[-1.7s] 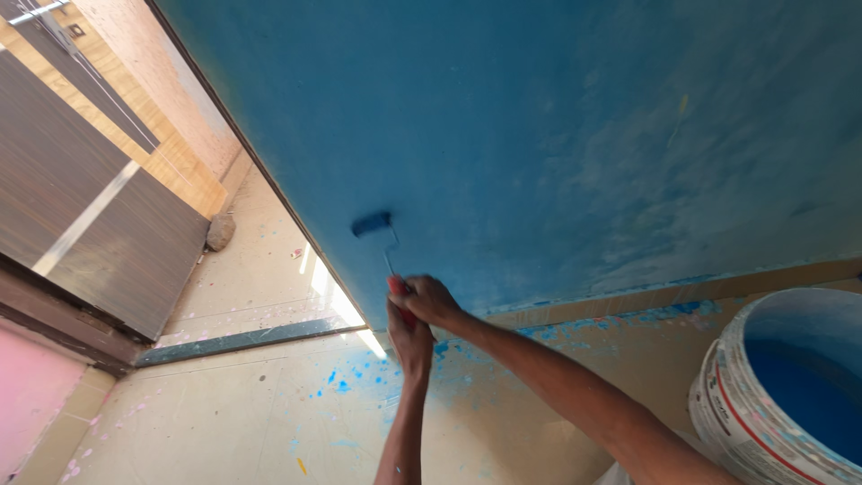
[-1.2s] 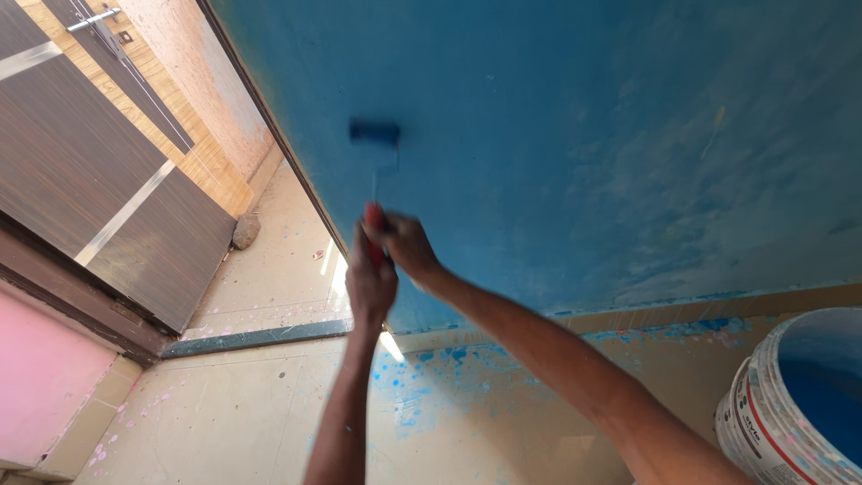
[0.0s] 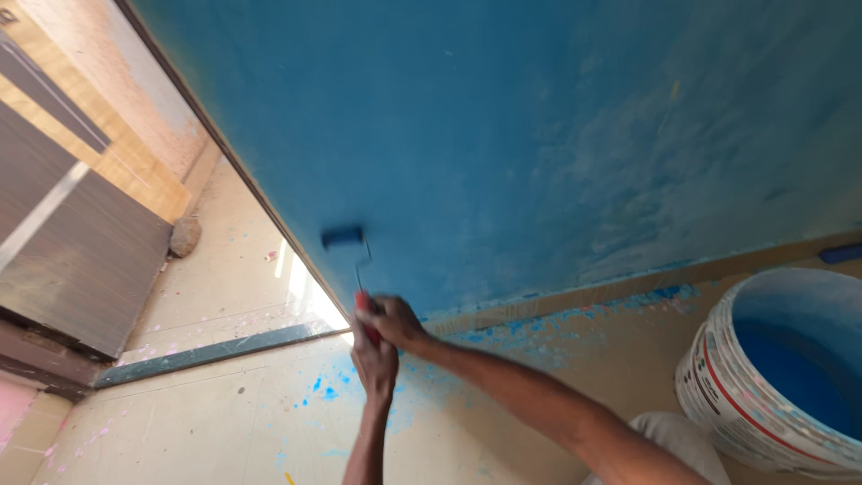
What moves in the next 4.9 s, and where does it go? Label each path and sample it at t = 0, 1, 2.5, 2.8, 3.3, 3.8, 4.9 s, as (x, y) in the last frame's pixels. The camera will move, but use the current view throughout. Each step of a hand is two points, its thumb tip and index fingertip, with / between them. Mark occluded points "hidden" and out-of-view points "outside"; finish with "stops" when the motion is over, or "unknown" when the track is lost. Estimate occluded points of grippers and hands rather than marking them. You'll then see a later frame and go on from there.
small blue paint roller with red handle: (360, 267) (439, 286) (459, 336) (453, 348) (451, 344) (461, 313) (463, 310)
left hand: (378, 323)/(362, 305) (428, 345)/(411, 317) (484, 398)/(474, 377) (476, 390)/(469, 384) (477, 376)/(469, 374) (479, 352)/(468, 340) (485, 354)/(475, 349)
right hand: (355, 310)/(362, 316) (422, 320)/(414, 326) (469, 379)/(465, 378) (459, 379)/(456, 381) (457, 366)/(453, 372) (465, 336)/(461, 342) (471, 338)/(465, 342)

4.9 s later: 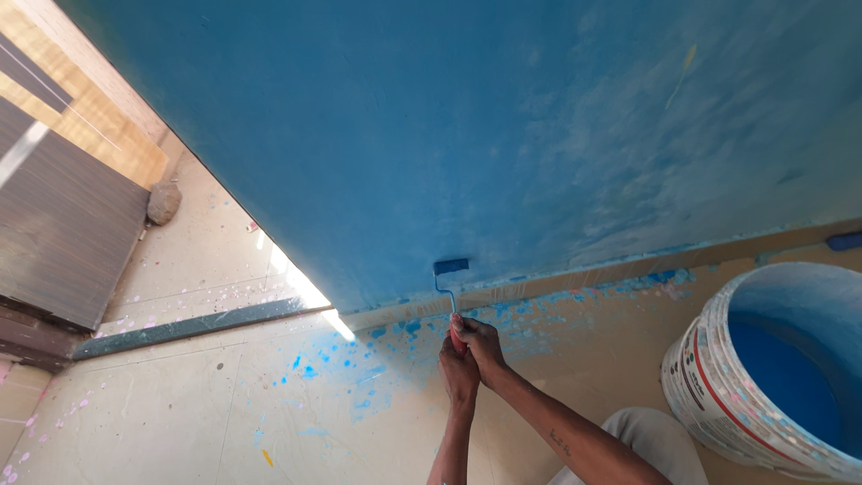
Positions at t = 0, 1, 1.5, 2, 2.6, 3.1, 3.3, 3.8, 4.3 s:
small blue paint roller with red handle: (447, 291) (451, 251) (440, 217) (426, 195) (421, 234) (407, 237) (428, 264) (435, 279) (425, 274)
left hand: (468, 338)/(458, 331) (478, 301)/(468, 291) (477, 265)/(472, 253) (466, 254)/(453, 239) (436, 292)/(426, 274) (444, 275)/(449, 272) (461, 295)/(467, 294) (455, 309)/(467, 312) (457, 301)/(466, 289)
right hand: (454, 322)/(448, 325) (461, 289)/(456, 284) (457, 255)/(456, 265) (443, 235)/(441, 240) (430, 278)/(424, 275) (427, 274)/(430, 282) (439, 293)/(441, 305) (442, 304)/(443, 314) (440, 306)/(446, 294)

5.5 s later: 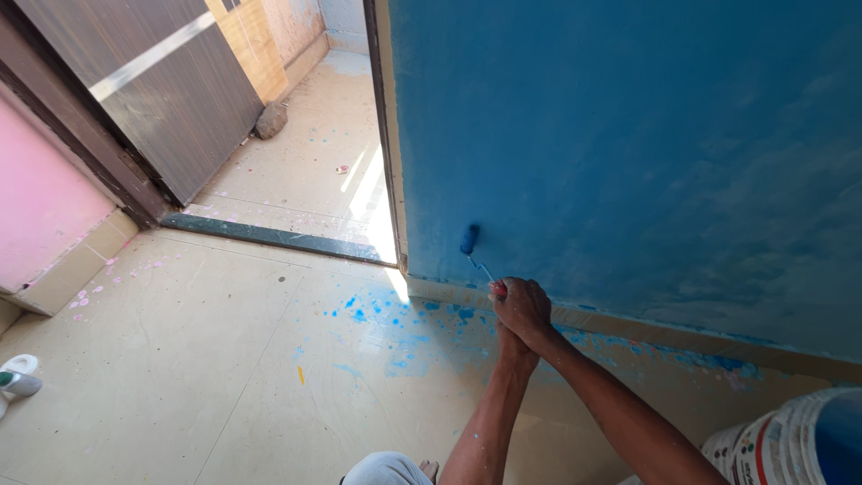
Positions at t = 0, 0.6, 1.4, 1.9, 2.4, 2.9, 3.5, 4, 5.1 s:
small blue paint roller with red handle: (480, 265) (463, 260) (439, 249) (435, 245) (430, 240) (426, 236) (422, 233) (418, 228) (417, 219)
left hand: (505, 295)/(520, 289) (487, 287)/(507, 277) (469, 274)/(493, 264) (469, 271)/(493, 261) (464, 267)/(485, 255) (462, 261)/(483, 249) (467, 260)/(494, 251) (451, 254)/(468, 237) (467, 252)/(493, 241)
right hand: (489, 287)/(498, 289) (472, 282)/(482, 290) (453, 269)/(463, 274) (451, 267)/(462, 275) (447, 260)/(460, 269) (442, 257)/(454, 262) (441, 252)/(454, 261) (436, 248)/(450, 258) (438, 239)/(449, 247)

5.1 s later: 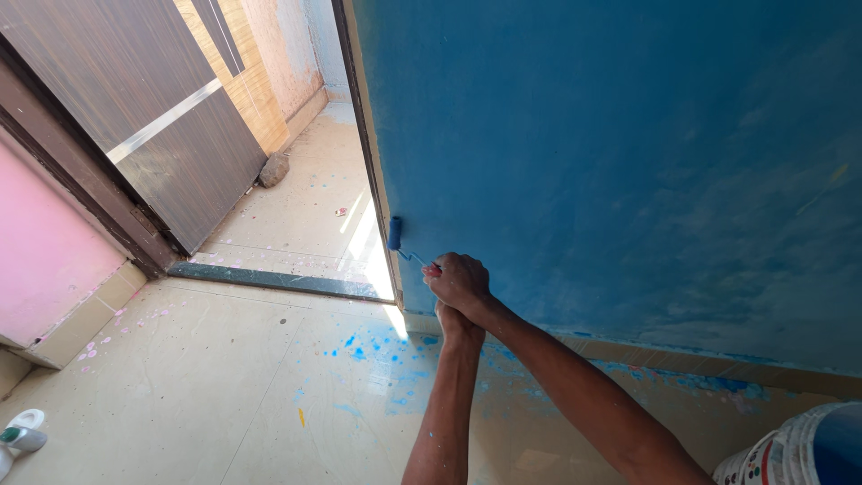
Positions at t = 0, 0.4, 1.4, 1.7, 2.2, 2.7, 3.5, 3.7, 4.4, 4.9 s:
small blue paint roller with red handle: (409, 256) (432, 257) (404, 277) (393, 236) (383, 239) (380, 235) (386, 241) (387, 216) (391, 236) (398, 231)
left hand: (459, 285)/(483, 274) (467, 293)/(487, 277) (418, 321)/(420, 320) (397, 290)/(401, 288) (398, 290)/(400, 292) (389, 288)/(388, 290) (391, 289)/(392, 289) (393, 274)/(393, 278) (398, 288)/(398, 289) (404, 284)/(404, 285)
right hand: (430, 274)/(441, 281) (447, 280)/(461, 290) (401, 309)/(403, 307) (390, 279)/(390, 271) (385, 280)/(387, 270) (377, 277)/(379, 267) (378, 275)/(381, 264) (382, 265)/(383, 254) (386, 275)/(388, 264) (390, 270)/(392, 259)

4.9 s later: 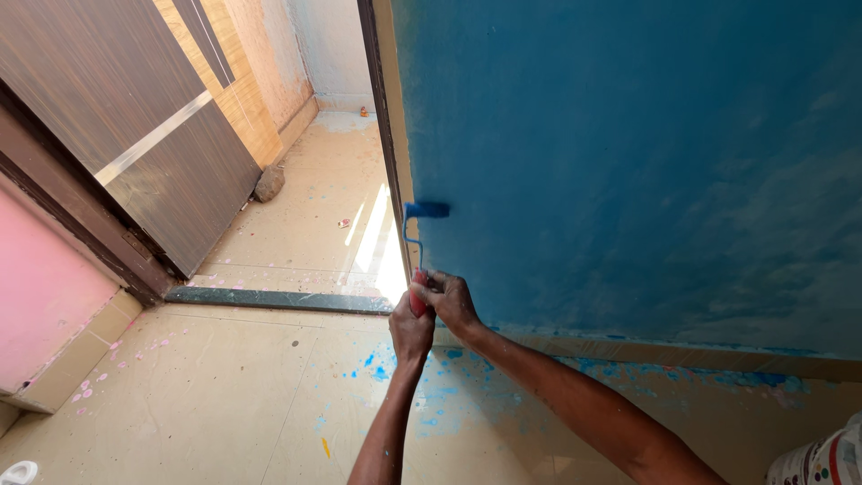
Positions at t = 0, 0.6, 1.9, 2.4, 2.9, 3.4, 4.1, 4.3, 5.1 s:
small blue paint roller with red handle: (419, 241) (408, 241) (387, 213) (380, 171) (375, 140) (394, 164) (438, 234) (431, 215) (475, 255)
left hand: (429, 297)/(428, 298) (425, 295)/(426, 297) (401, 269)/(400, 274) (399, 239)/(393, 244) (400, 215)/(395, 216) (404, 234)/(399, 236) (469, 279)/(471, 285) (467, 265)/(472, 275) (510, 297)/(508, 295)
right hand: (415, 283)/(415, 271) (405, 278)/(407, 267) (383, 249)/(386, 237) (384, 221)/(384, 211) (378, 200)/(380, 188) (393, 219)/(391, 207) (443, 271)/(448, 270) (447, 263)/(450, 258) (484, 291)/(488, 285)

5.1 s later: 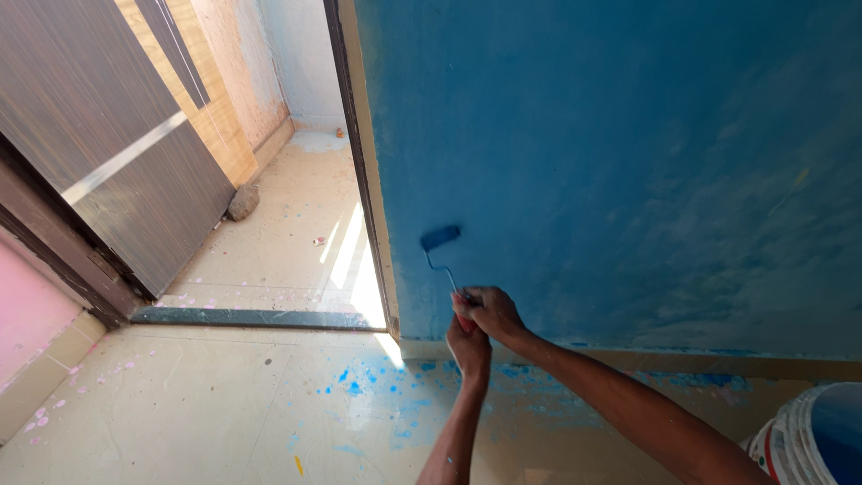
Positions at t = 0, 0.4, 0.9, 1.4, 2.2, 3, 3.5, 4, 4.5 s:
small blue paint roller with red handle: (444, 268) (461, 303) (450, 313) (448, 314) (437, 322) (450, 325) (455, 331) (458, 335) (467, 337)
left hand: (478, 308)/(476, 306) (486, 331)/(489, 329) (490, 332)/(506, 319) (486, 329)/(499, 312) (473, 333)/(493, 318) (484, 332)/(496, 313) (483, 341)/(499, 325) (484, 347)/(500, 332) (497, 353)/(514, 341)
right hand: (453, 302)/(457, 297) (469, 334)/(476, 339) (477, 333)/(487, 336) (470, 333)/(480, 334) (460, 337)/(469, 340) (470, 342)/(480, 346) (474, 348)/(483, 350) (476, 352)/(485, 357) (484, 356)/(490, 361)

